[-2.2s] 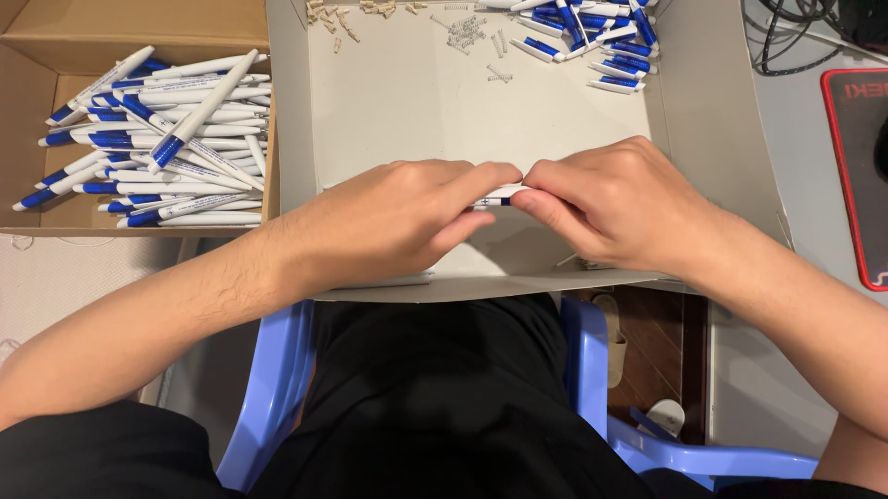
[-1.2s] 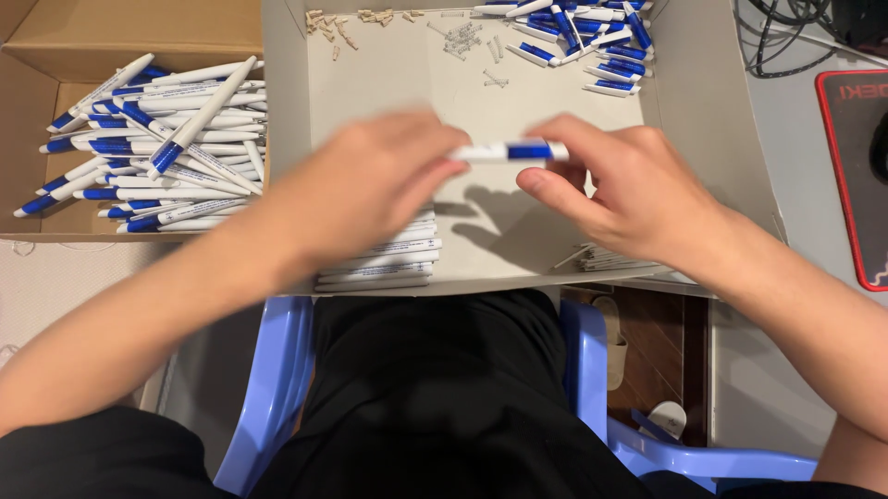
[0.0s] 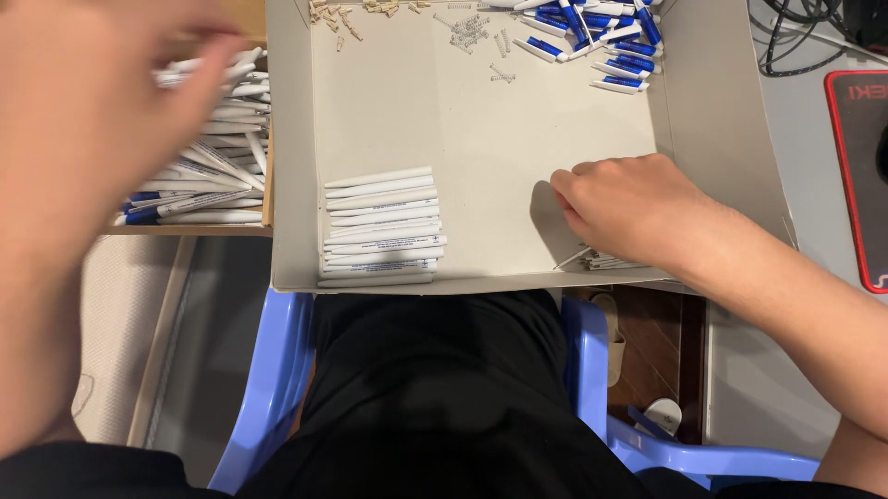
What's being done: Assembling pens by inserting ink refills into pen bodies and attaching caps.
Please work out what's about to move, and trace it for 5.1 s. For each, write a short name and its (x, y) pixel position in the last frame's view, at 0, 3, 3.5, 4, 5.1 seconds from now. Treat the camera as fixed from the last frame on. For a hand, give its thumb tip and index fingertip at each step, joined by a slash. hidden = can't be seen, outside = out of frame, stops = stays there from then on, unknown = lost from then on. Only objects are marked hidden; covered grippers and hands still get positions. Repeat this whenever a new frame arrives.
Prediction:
thin white ink refill: hidden (602, 198) (512, 216) (554, 109) (550, 73)
right hand: (579, 201)/(591, 207) (633, 195)/(643, 206) (531, 236)/(531, 226) (540, 130)/(563, 149) (555, 84)/(544, 117)

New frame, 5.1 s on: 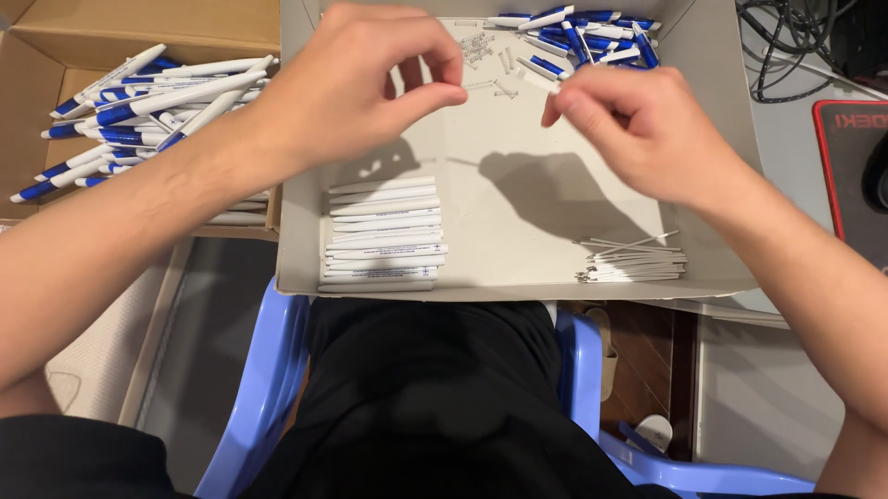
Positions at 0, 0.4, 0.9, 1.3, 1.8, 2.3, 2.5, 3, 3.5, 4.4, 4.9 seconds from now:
thin white ink refill: (555, 87) (541, 119) (541, 141) (549, 145) (553, 137) (552, 133) (546, 129) (545, 136) (540, 137) hidden hidden
small metal spring: (479, 86) (477, 108) (502, 140) (506, 145) (515, 140) (516, 142) (514, 138) (512, 145) hidden hidden hidden
white pen barrel: (382, 184) (382, 184) (385, 185) (388, 185) (392, 185) (424, 153) (441, 154) (448, 160) (457, 161) (382, 49) (443, 72)
blue pen cap with white clip: (544, 67) (544, 67) (544, 67) (544, 67) (544, 67) (544, 67) (544, 67) (544, 67) (544, 67) (537, 66) (495, 86)
left hand: (463, 95)/(446, 94) (462, 111)/(449, 111) (479, 136)/(469, 136) (498, 149)/(477, 146) (395, 169)/(390, 179) (420, 159)/(426, 154) (444, 159)/(450, 149) (456, 168)/(459, 156) (463, 166)/(470, 152) (375, 58)/(386, 42) (451, 70)/(443, 41)
right hand: (560, 97)/(548, 129) (544, 124)/(532, 150) (533, 145)/(522, 146) (524, 148)/(518, 151) (544, 139)/(536, 144) (540, 137)/(540, 139) (542, 135)/(541, 139) (530, 145)/(538, 146) (531, 137)/(514, 123) (554, 77)/(572, 75) (511, 107)/(503, 94)

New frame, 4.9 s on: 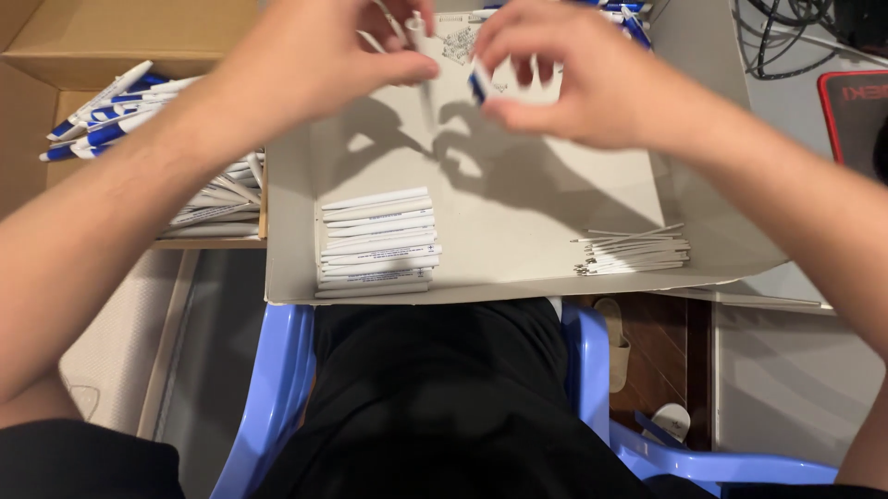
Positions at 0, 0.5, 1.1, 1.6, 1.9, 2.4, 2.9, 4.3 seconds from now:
white pen barrel: (423, 72) (491, 88) (491, 82) (485, 103) (481, 115) (474, 138) (476, 137) (427, 209)
blue pen cap with white clip: (479, 83) (490, 122) (492, 122) (486, 166) (488, 179) (487, 193) (488, 186) (492, 199)
small beige plastic plunger: hidden hidden hidden (471, 137) (479, 155) hidden hidden hidden
right hand: (496, 103)/(488, 90) (495, 146)/(498, 136) (499, 142)/(501, 131) (493, 190)/(483, 170) (498, 202)/(492, 179) (497, 210)/(492, 194) (494, 207)/(491, 191) (502, 216)/(490, 204)

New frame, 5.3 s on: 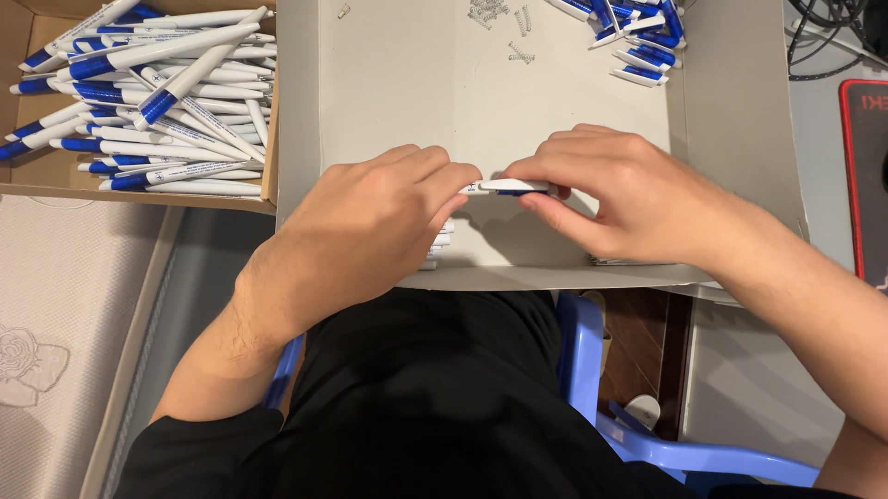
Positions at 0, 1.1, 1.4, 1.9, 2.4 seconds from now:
white pen barrel: (455, 191) (466, 204) (468, 206) (471, 203) (469, 195)
left hand: (452, 197)/(449, 194) (474, 225)/(431, 194) (475, 230)/(404, 210) (478, 232)/(433, 207) (418, 208)/(385, 216)
right hand: (526, 202)/(500, 182) (519, 216)/(513, 200) (518, 221)/(496, 197) (525, 210)/(513, 201) (523, 213)/(514, 181)

